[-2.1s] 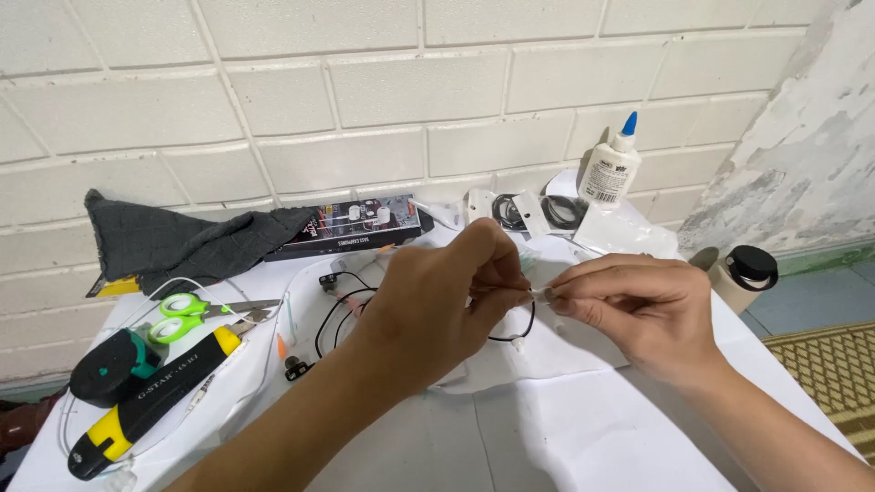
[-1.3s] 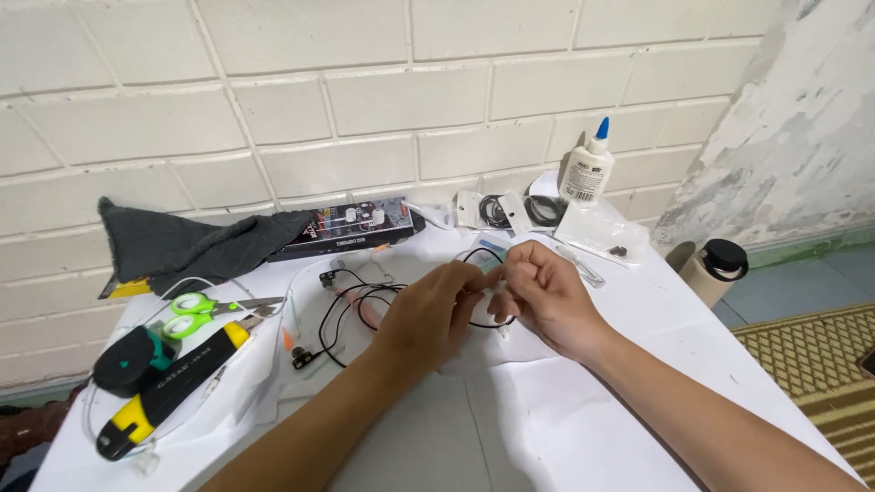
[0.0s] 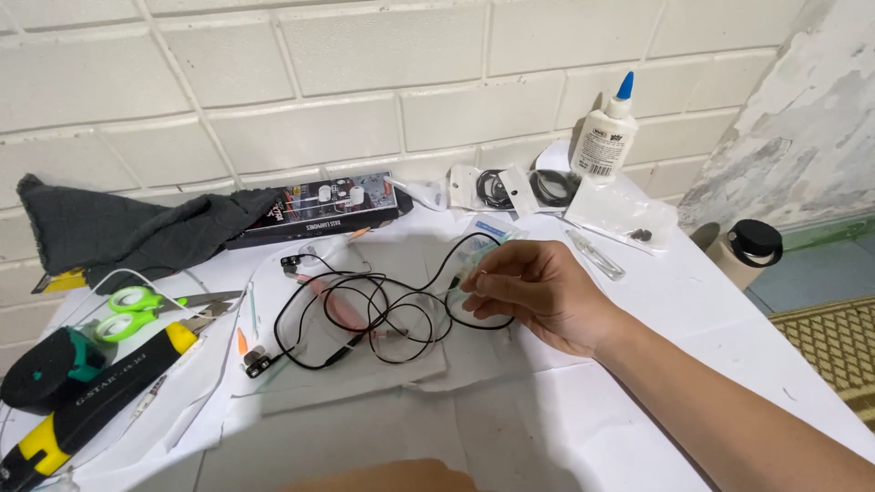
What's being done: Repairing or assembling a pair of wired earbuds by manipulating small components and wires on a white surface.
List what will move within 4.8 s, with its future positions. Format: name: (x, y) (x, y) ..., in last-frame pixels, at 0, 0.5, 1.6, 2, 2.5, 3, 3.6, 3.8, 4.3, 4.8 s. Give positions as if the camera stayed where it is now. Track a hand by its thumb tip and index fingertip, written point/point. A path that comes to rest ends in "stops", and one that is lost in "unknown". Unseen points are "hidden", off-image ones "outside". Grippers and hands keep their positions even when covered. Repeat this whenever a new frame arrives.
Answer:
white wired earbuds: (462, 290) (496, 292) (478, 294) (489, 292) (486, 296) (481, 284) (487, 281) (487, 284) (481, 288) (474, 288)
right hand: (481, 288)/(471, 275) (501, 283)/(493, 275) (488, 287)/(477, 296) (492, 278)/(495, 296) (488, 284)/(490, 297) (489, 278)/(479, 280) (500, 267)/(492, 272) (500, 271)/(493, 273) (489, 285)/(480, 288) (483, 297)/(473, 288)

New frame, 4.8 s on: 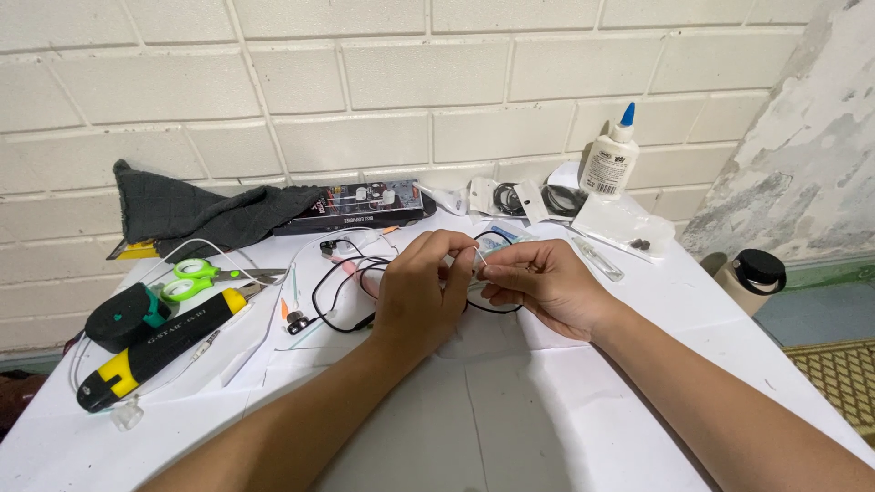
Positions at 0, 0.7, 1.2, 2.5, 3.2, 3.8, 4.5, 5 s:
left hand: (469, 246)/(472, 247) (473, 269)/(481, 262) (478, 265)/(482, 263) (482, 274)/(481, 252) (486, 276)/(493, 247) (475, 265)/(486, 254) (474, 257)/(480, 259) (475, 255)/(478, 258)

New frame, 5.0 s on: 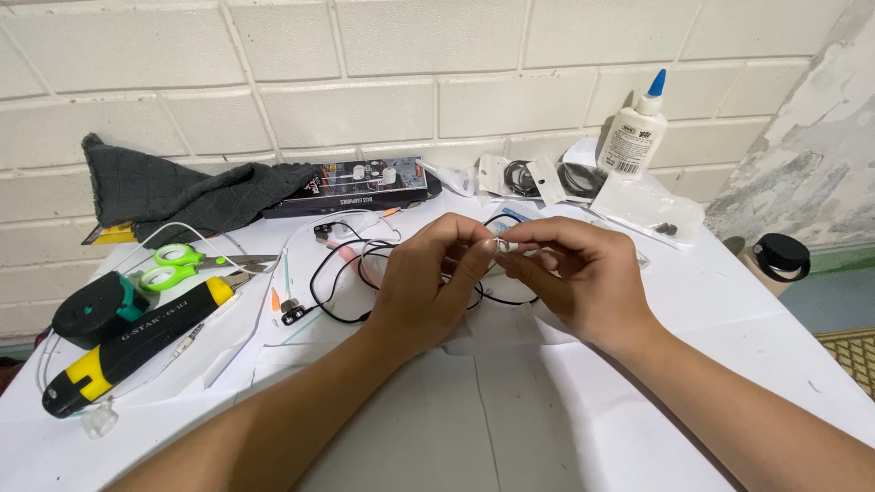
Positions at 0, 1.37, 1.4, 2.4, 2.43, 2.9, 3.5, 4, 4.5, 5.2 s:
white wired earbuds: (502, 247) (497, 243) (497, 243) (497, 253) (497, 253) (495, 250) (503, 256) (529, 285) stops
left hand: (490, 240)/(492, 244) (493, 247)/(487, 251) (494, 247)/(488, 250) (483, 243)/(491, 244) (483, 244)/(490, 244) (482, 245)/(485, 241) (490, 250)/(498, 238) (511, 271)/(522, 270) (503, 268)/(520, 265) (505, 272)/(506, 279)
right hand: (507, 265)/(506, 239) (510, 254)/(494, 250) (510, 254)/(494, 250) (510, 252)/(491, 247) (511, 253)/(492, 247) (511, 254)/(494, 247) (510, 262)/(492, 251) (536, 281)/(526, 292) (535, 283)/(527, 295) (542, 285)/(526, 290)

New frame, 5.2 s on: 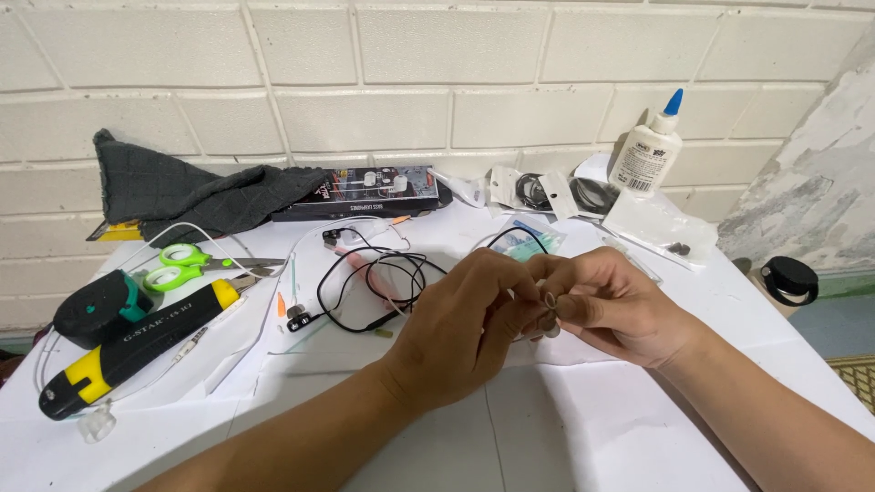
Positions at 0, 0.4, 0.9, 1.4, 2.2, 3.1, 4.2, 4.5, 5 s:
white wired earbuds: (548, 305) (556, 310) (554, 313) (519, 283) (525, 279) (518, 271) stops
left hand: (523, 294)/(523, 301) (529, 301)/(546, 297) (533, 300)/(537, 297) (494, 270)/(504, 264) (503, 268)/(518, 264) (508, 277)/(516, 271) (514, 280)/(519, 271) (509, 278)/(517, 271) (506, 274)/(513, 267)
right hand: (560, 308)/(542, 312) (562, 312)/(544, 323) (559, 314)/(546, 328) (534, 289)/(514, 291) (545, 270)/(531, 268) (525, 272)/(520, 250) (525, 270)/(527, 250) (523, 268)/(526, 251) (526, 268)/(517, 256)

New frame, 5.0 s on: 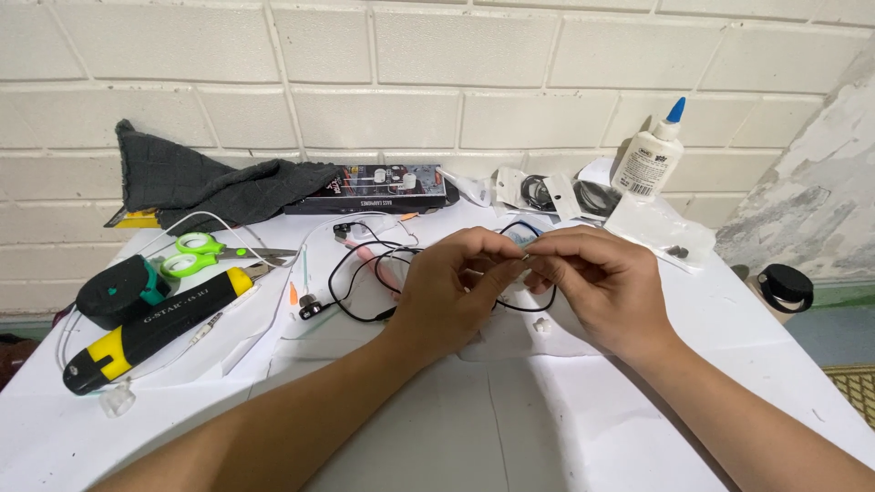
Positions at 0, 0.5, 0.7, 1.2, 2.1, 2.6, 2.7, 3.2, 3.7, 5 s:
white wired earbuds: (526, 260) (524, 259) (523, 259) (526, 259) (517, 270) (514, 274) (514, 273) (522, 266) (533, 267) (506, 263)
left hand: (516, 265)/(523, 259) (516, 255)/(515, 256) (514, 256)/(515, 256) (518, 262)/(520, 253) (509, 259)/(509, 259) (500, 257)/(500, 256) (500, 254)/(502, 255) (511, 252)/(505, 240) (534, 280)/(527, 231) (489, 236)/(482, 234)
right hand: (535, 260)/(527, 249) (535, 258)/(527, 253) (533, 257)/(525, 253) (531, 258)/(520, 258) (522, 269)/(515, 260) (521, 270)/(512, 264) (522, 271)/(512, 265) (528, 265)/(518, 258) (533, 264)/(549, 246) (530, 279)/(524, 267)

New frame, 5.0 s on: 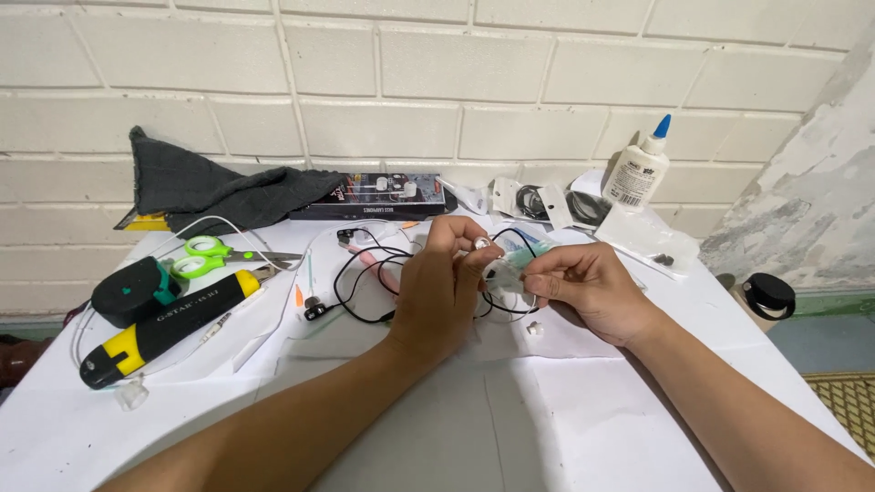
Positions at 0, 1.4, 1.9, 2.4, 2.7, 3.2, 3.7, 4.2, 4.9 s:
left hand: (487, 244)/(481, 242) (505, 263)/(510, 250) (491, 247)/(497, 242) (506, 258)/(517, 248) (506, 258)/(518, 248) (501, 252)/(511, 248) (508, 257)/(520, 250) (510, 259)/(514, 254) (514, 266)/(523, 259)
right hand: (526, 285)/(520, 273) (524, 281)/(513, 287) (522, 280)/(509, 283) (515, 284)/(501, 287) (514, 286)/(503, 291) (514, 283)/(506, 291) (515, 289)/(500, 284) (522, 289)/(512, 297) (520, 288)/(506, 288)

